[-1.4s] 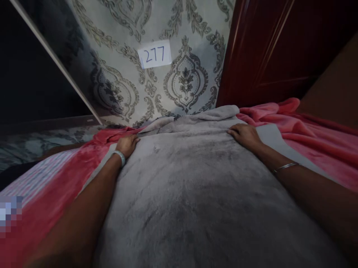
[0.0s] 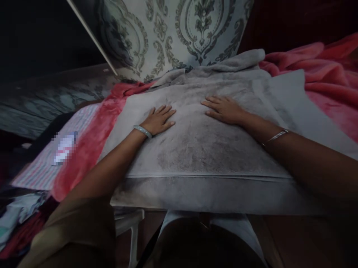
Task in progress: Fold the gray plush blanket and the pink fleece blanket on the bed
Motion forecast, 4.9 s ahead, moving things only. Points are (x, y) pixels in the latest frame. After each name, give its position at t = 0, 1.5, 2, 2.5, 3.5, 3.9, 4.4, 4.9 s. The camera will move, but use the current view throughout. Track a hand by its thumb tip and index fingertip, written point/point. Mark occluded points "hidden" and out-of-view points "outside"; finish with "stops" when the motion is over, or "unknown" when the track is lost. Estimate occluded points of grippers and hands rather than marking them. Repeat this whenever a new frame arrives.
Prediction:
gray plush blanket with a pale border: (196, 130) (195, 129) (197, 138) stops
left hand: (174, 124)/(174, 112) (105, 178)/(120, 157) (92, 191)/(103, 174) (101, 190)/(108, 185) (187, 108)/(186, 95) (191, 111)/(186, 102) (139, 105)/(134, 102) (138, 116)/(131, 110)
right hand: (204, 114)/(199, 104) (338, 168)/(314, 153) outside/(348, 172) outside/(353, 184) (224, 106)/(222, 92) (216, 108)/(215, 99) (250, 98)/(251, 91) (250, 96)/(249, 91)

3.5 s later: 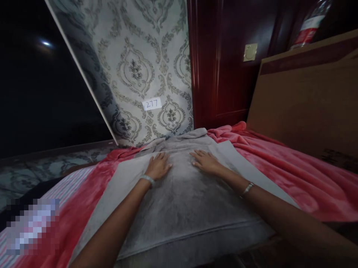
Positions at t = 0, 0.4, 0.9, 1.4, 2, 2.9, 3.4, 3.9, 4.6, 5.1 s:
gray plush blanket with a pale border: (185, 186) (185, 186) (185, 186) (185, 186) (185, 186) (182, 198) (180, 196) (200, 192) (209, 191) (205, 188)
left hand: (170, 165)/(169, 156) (174, 167)/(170, 159) (135, 165)/(130, 162) (133, 174)/(128, 170) (119, 223)/(121, 208) outside (92, 241)/(91, 232) (153, 184)/(160, 180) (189, 202)/(193, 190) (186, 219)/(198, 202)
right hand: (194, 162)/(191, 153) (192, 163)/(191, 156) (211, 154)/(212, 149) (211, 153)/(210, 149) (203, 183)/(200, 172) (205, 184)/(202, 172) (205, 184)/(201, 172) (204, 183)/(200, 172) (203, 179)/(199, 169) (181, 157)/(181, 155)

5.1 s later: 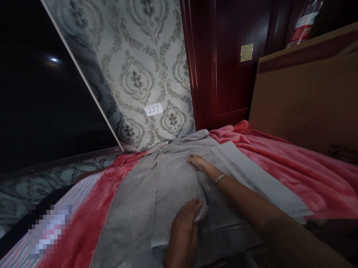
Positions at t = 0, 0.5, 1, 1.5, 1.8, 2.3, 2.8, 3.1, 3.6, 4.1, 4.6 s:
left hand: (192, 221)/(203, 204) (205, 222)/(215, 206) (212, 219)/(215, 208) (220, 218)/(218, 209) (220, 219)/(218, 209) (218, 225)/(222, 209) (184, 218)/(184, 199) (184, 219)/(184, 200) (172, 174)/(176, 168) (175, 162)/(172, 157) (178, 179)/(176, 170)
right hand: (184, 160)/(184, 158) (191, 156)/(189, 156) (183, 151)/(185, 152) (186, 153)/(187, 154) (187, 153)/(187, 153) (192, 162)/(191, 153) (197, 168)/(192, 160) (178, 172)/(176, 161) (176, 175)/(177, 165) stops

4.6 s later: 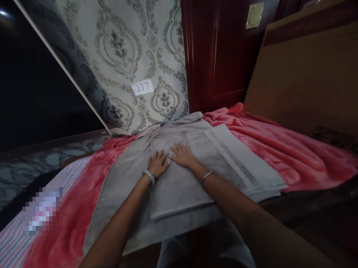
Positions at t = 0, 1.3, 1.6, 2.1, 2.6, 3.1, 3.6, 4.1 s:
gray plush blanket with a pale border: (201, 167) (201, 167) (196, 168) (190, 167) (179, 175) (181, 174) (182, 170) (182, 169)
left hand: (169, 161)/(167, 153) (164, 168)/(163, 160) (163, 168)/(162, 159) (163, 171)/(164, 162) (140, 165)/(152, 158) (151, 164)/(155, 160) (169, 150)/(166, 141) (166, 153)/(165, 146)
right hand: (168, 156)/(170, 148) (274, 194)/(270, 187) (277, 190)/(282, 185) (261, 166)/(264, 166) (200, 155)/(196, 156) (186, 193)/(175, 185) (188, 196)/(172, 185) (180, 198)/(169, 188)

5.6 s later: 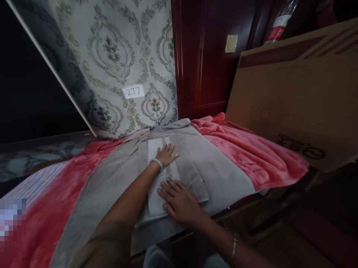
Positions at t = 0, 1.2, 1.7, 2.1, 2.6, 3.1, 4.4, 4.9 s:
gray plush blanket with a pale border: (171, 173) (171, 173) (171, 173) (171, 173) (171, 173) (168, 172) (226, 215) (241, 202)
left hand: (178, 154)/(174, 146) (174, 149)/(171, 142) (169, 165)/(168, 153) (156, 197)/(161, 185) (133, 210)/(137, 196) (137, 209)/(137, 198) (158, 208)/(159, 181) (145, 191)/(150, 189)
right hand: (162, 206)/(157, 192) (172, 203)/(162, 188) (174, 203)/(164, 190) (173, 207)/(165, 193) (165, 219)/(162, 196) (160, 215)/(154, 194) unknown

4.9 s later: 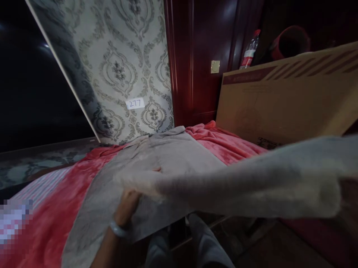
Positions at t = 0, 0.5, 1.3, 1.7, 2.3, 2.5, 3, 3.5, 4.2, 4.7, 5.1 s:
gray plush blanket with a pale border: (224, 186) (166, 182) (171, 180) (169, 181) (164, 180) stops

